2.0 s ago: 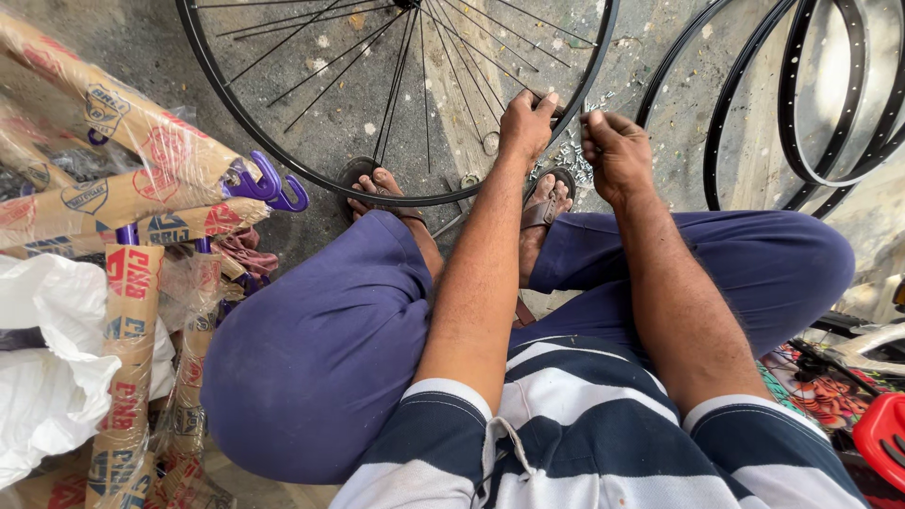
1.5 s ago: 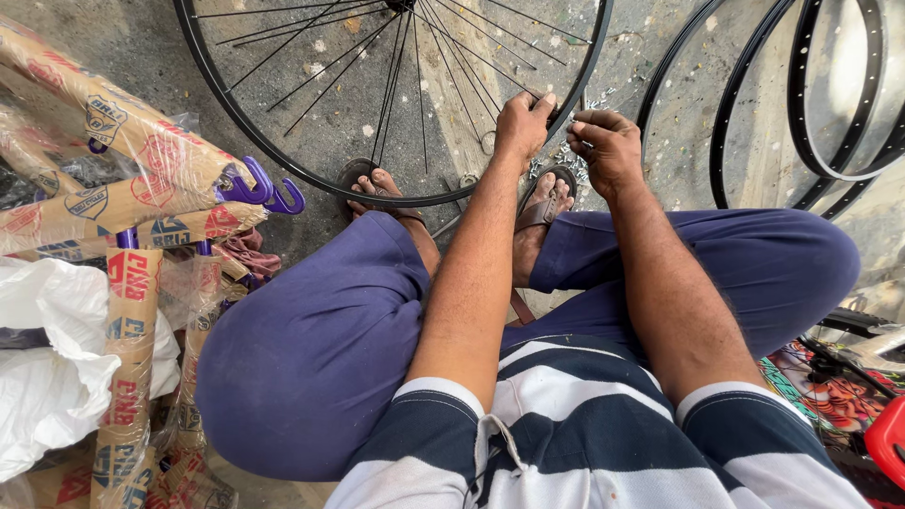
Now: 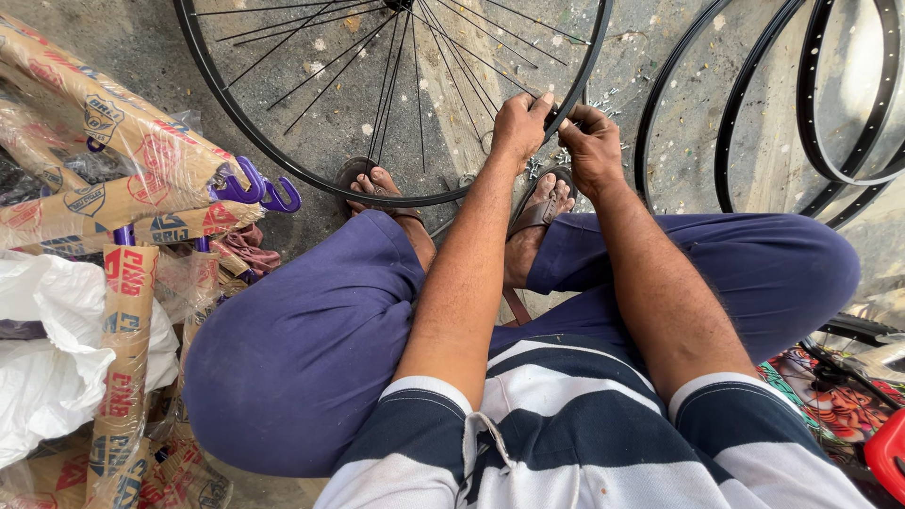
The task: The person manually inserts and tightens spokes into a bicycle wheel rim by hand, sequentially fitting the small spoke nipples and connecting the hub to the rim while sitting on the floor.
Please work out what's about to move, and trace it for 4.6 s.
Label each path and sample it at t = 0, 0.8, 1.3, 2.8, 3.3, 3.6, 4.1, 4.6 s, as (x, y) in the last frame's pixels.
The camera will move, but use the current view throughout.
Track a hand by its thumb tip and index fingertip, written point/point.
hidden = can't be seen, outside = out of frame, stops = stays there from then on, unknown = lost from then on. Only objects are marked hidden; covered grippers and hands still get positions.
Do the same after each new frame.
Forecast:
black bicycle wheel with hub and spokes: (396, 28) outside outside outside outside outside outside outside
left hand: (551, 93)/(547, 114) (556, 97)/(547, 98) (576, 62)/(567, 55) (539, 68)/(528, 88) (520, 84)/(489, 64) (492, 93)/(476, 74) (517, 65)/(507, 57) (530, 94)/(526, 94)
right hand: (554, 116)/(560, 104) (550, 110)/(561, 101) (557, 97)/(552, 81) (551, 91)/(545, 90) (540, 94)/(531, 89) (541, 93)/(533, 89) (543, 92)/(536, 86) (548, 100)/(544, 91)

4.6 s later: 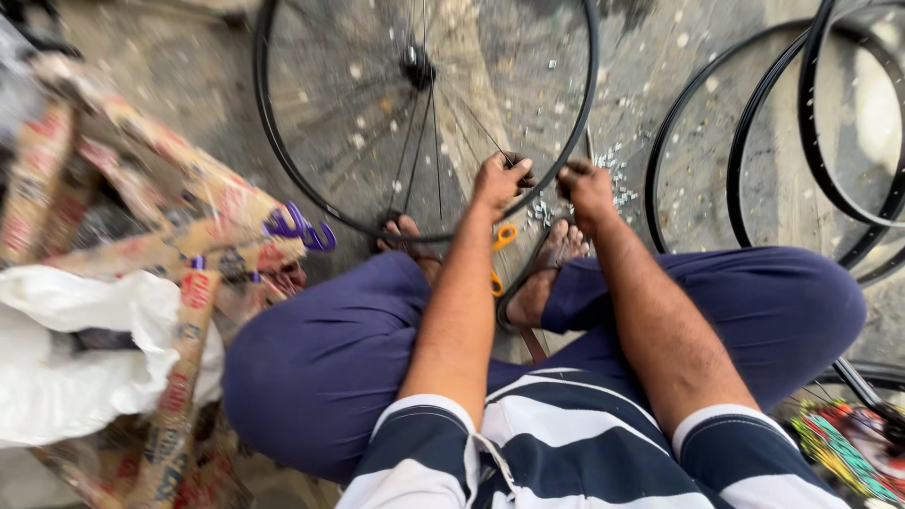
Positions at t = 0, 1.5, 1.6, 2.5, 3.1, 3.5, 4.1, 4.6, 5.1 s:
black bicycle wheel with hub and spokes: (420, 73) (433, 125) (435, 127) (440, 130) (442, 133) (441, 127) (436, 128) (445, 132) (450, 135)
left hand: (536, 155)/(534, 155) (568, 149)/(562, 145) (568, 149)/(563, 144) (572, 151)/(566, 147) (572, 150)/(568, 145) (569, 150)/(566, 146) (567, 151)/(562, 146) (569, 150)/(563, 144) (576, 148)/(568, 138)
right hand: (551, 158)/(548, 151) (580, 163)/(582, 154) (580, 165)/(582, 156) (582, 162)/(585, 153) (582, 166)/(585, 157) (587, 164)/(590, 157) (573, 169)/(574, 161) (583, 168)/(585, 159) (589, 167)/(590, 160)

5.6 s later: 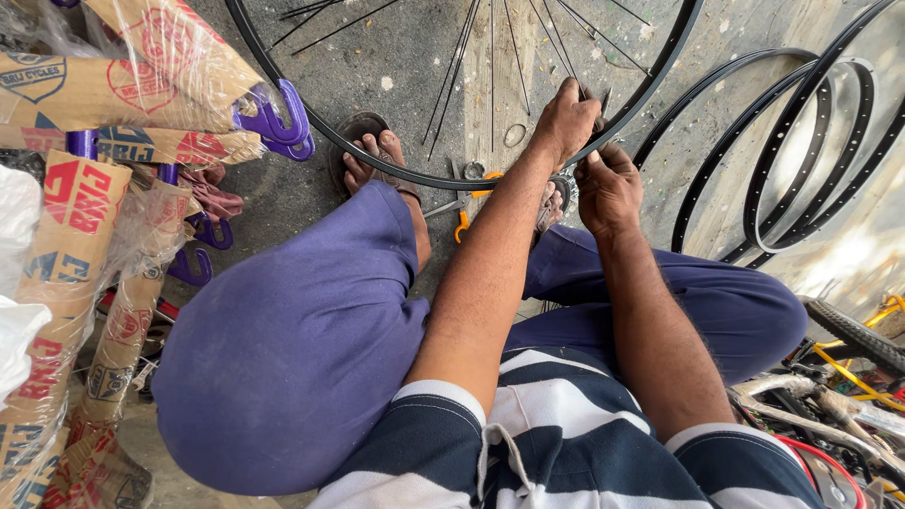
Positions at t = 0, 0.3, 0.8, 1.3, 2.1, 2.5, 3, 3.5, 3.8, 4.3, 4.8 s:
black bicycle wheel with hub and spokes: (462, 35) (464, 33) (470, 36) (472, 36) (468, 37) (463, 20) outside outside outside outside outside
left hand: (592, 108)/(591, 102) (590, 105)/(590, 101) (591, 116)/(586, 103) (600, 120)/(600, 110) (599, 118)/(597, 108) (600, 116)/(600, 106) (591, 113)/(584, 101) (571, 110)/(550, 108) (581, 104)/(578, 93) (591, 118)/(581, 102) (595, 99)/(590, 91)
right hand: (592, 151)/(595, 145) (591, 152)/(593, 143) (600, 148)/(604, 140) (616, 141)/(620, 131) (607, 139)/(610, 133) (605, 135)/(613, 131) (586, 127)/(596, 119) (573, 126)/(581, 117) (573, 118)/(581, 107) (574, 114)/(580, 103) (584, 109)/(592, 101)

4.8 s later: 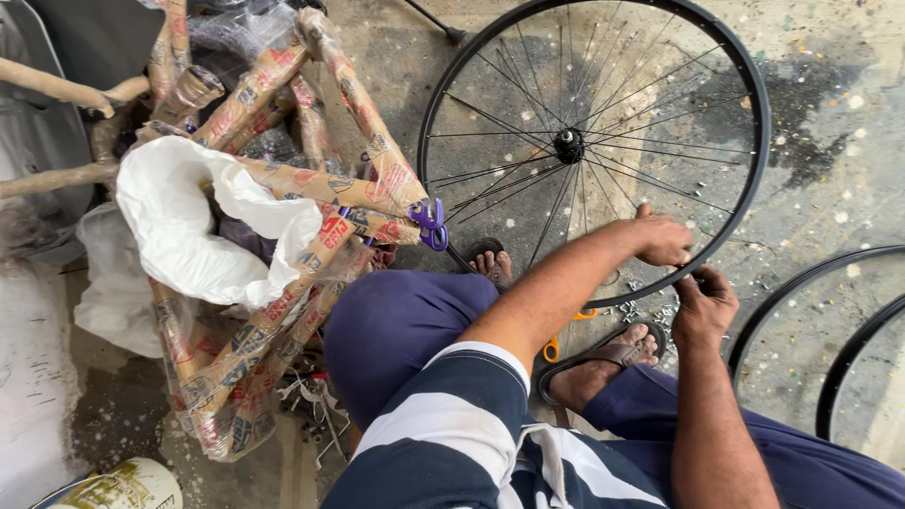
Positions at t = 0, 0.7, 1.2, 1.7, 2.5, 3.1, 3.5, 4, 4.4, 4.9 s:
black bicycle wheel with hub and spokes: (583, 146) (585, 145) (590, 146) (594, 147) (595, 152) (571, 161) (579, 156) (577, 145) (580, 145) (580, 153)
left hand: (686, 263)/(685, 258) (698, 250)/(690, 254) (487, 39)/(454, 32) (478, 52)/(465, 42) (472, 60)/(467, 44) (633, 59)/(627, 50) (667, 265)/(653, 247) (676, 261)/(678, 250) (686, 251)/(682, 246) (687, 252)/(678, 247)
right hand: (682, 272)/(690, 267) (692, 267)/(697, 266) (714, 269)/(693, 273) (719, 263)/(696, 267) (720, 264)/(699, 269) (705, 276)/(683, 276) (628, 282)/(627, 283) (637, 267)/(637, 270) (646, 272)/(647, 268) (647, 274)/(649, 276)

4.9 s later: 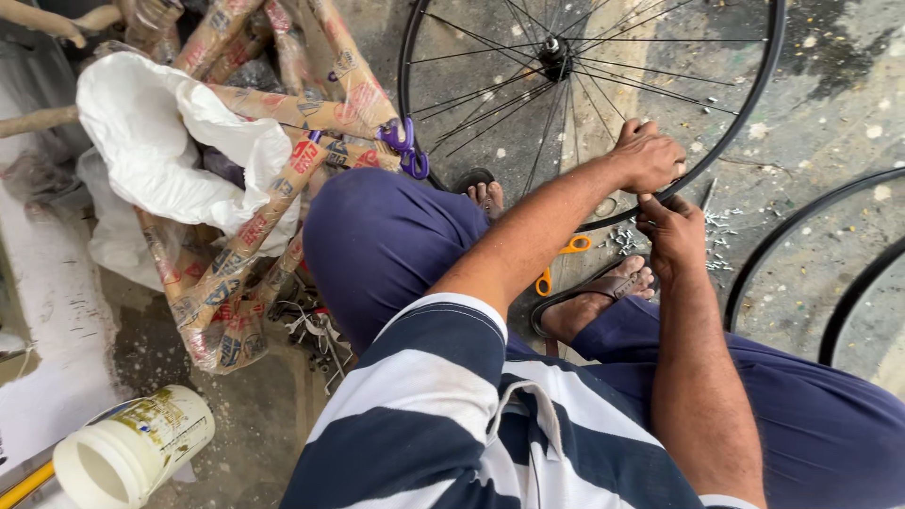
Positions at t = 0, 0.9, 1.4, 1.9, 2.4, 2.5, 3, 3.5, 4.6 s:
left hand: (687, 170)/(679, 166) outside outside outside outside outside outside outside outside
right hand: (643, 196)/(646, 199) (644, 188)/(650, 207) (649, 191)/(654, 207) (654, 189)/(658, 203) (652, 192)/(657, 203) (651, 192)/(657, 204) (653, 189)/(659, 201) (653, 185)/(658, 196) (654, 181)/(660, 194)

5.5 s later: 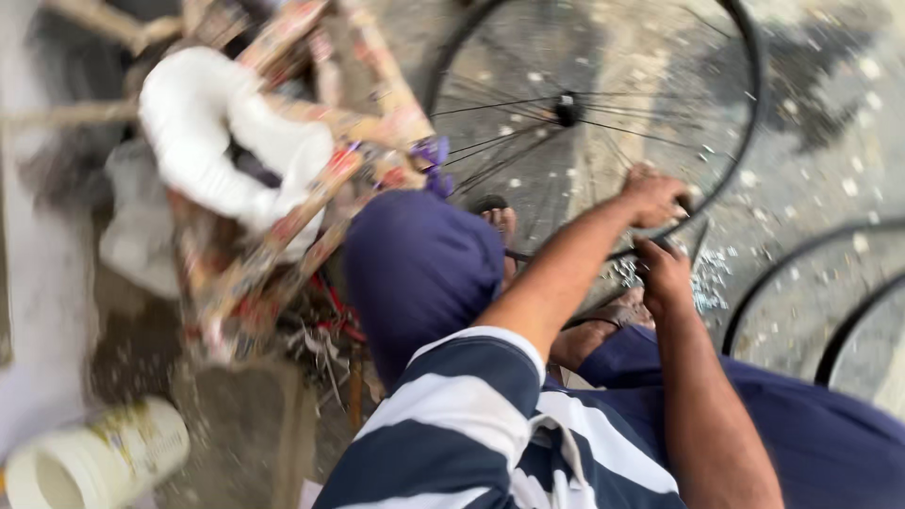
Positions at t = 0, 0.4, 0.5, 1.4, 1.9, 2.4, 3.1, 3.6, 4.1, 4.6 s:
black bicycle wheel with hub and spokes: (583, 107) (579, 110) (578, 110) (571, 118) (572, 123) (575, 120) (574, 115) (577, 106) (575, 111) (571, 117)
left hand: (690, 219)/(695, 210) (694, 214)/(695, 208) (694, 216)/(694, 210) (718, 172)/(718, 160) (726, 163)/(714, 170) (725, 163)/(718, 164) (573, 130)/(560, 138) (562, 88)/(560, 82) (561, 98)/(565, 95) (534, 113)/(535, 115)
right hand: (637, 239)/(637, 239) (636, 242)/(637, 245) (636, 242)/(637, 245) (624, 253)/(624, 260) (628, 257)/(633, 266) (629, 253)/(633, 266) (659, 231)/(635, 258) (643, 241)/(617, 266) (641, 227)/(615, 254) (619, 235)/(620, 244)

